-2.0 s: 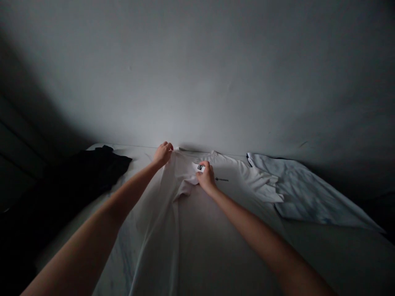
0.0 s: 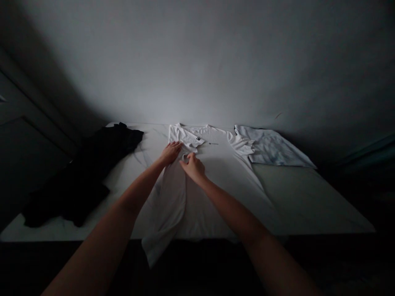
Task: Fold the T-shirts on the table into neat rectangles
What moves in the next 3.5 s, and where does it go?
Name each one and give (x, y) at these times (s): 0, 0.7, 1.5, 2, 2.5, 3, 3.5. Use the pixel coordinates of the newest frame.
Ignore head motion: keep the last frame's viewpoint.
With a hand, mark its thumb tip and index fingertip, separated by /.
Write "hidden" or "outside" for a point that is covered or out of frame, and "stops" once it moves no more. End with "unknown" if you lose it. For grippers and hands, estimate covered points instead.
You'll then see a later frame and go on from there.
white T-shirt with small logo: (207, 185) (211, 183) (216, 184) (217, 190) (215, 188) (217, 184) (213, 176)
left hand: (180, 149)/(183, 144) (180, 151)/(182, 145) (172, 206)/(178, 196) (161, 250)/(154, 247) (151, 282)/(158, 268) (152, 232)/(164, 223) unknown
right hand: (181, 162)/(186, 158) (188, 160)/(188, 157) (174, 218)/(172, 221) (167, 238)/(171, 245) (175, 253)/(177, 251) (174, 237)/(174, 233) (174, 240)/(166, 232)

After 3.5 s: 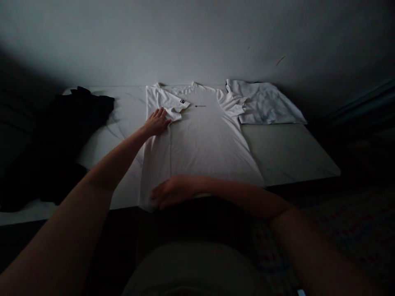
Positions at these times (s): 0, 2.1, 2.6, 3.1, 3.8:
white T-shirt with small logo: (196, 141) (199, 146) (193, 149) (181, 151) (184, 136)
right hand: (159, 204)/(151, 199) (232, 127)/(232, 125) (241, 135)/(239, 135) (207, 145)/(205, 144) (211, 95)/(210, 88)

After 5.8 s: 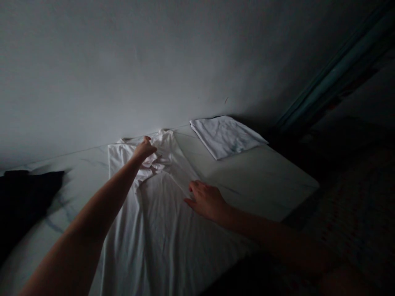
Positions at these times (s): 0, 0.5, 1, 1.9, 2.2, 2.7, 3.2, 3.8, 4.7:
white T-shirt with small logo: (162, 210) (162, 223) (159, 218) (163, 220) (165, 226) (163, 222) (159, 243) (151, 189) (155, 185)
left hand: (154, 150)/(149, 141) (160, 146)/(161, 141) (156, 149)/(157, 147) (211, 290)/(221, 283) outside unknown
right hand: (187, 199)/(189, 193) (226, 233)/(224, 228) (211, 269)/(202, 252) (225, 257)/(224, 239) (237, 288)/(226, 263) (229, 283)/(226, 265) (236, 237)/(225, 228) (183, 171)/(186, 170) (167, 157)/(166, 159)

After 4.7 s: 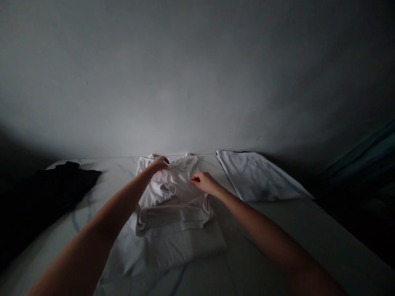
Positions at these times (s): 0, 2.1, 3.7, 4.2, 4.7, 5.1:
white T-shirt with small logo: (171, 210) (167, 186) (184, 269) (183, 261) (184, 265) (182, 257)
right hand: (189, 182)/(188, 183) (192, 142)/(192, 147) (225, 220)/(228, 222) (214, 196)/(217, 195) (216, 192)/(215, 191) (221, 184)/(218, 182)

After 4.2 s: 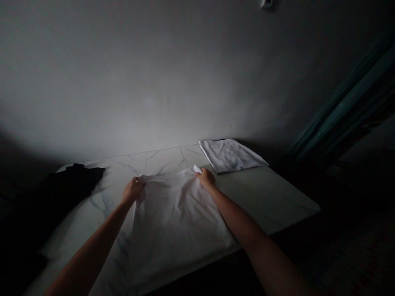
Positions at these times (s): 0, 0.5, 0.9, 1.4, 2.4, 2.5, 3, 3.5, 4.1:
right hand: (197, 173)/(200, 173) (198, 170)/(198, 170) (201, 164)/(200, 164) (186, 181)/(187, 171) (218, 229)/(223, 221) (225, 232)/(232, 231) (225, 230)/(230, 232) (195, 241)/(195, 218) (189, 199)/(189, 184)

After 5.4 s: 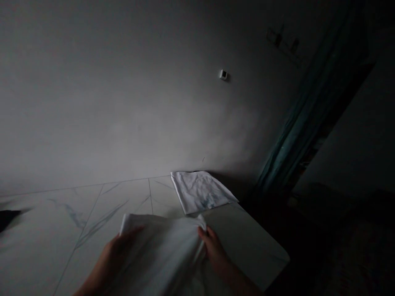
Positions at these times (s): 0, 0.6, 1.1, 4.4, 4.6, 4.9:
white T-shirt with small logo: (160, 255) (208, 181) (202, 188) (195, 194) stops
black T-shirt: (7, 219) hidden hidden outside outside outside
left hand: (136, 239)/(142, 233) (187, 170)/(185, 165) (186, 193)/(183, 185) (42, 259)/(71, 246) (48, 261)/(70, 248) (56, 247)/(63, 244)

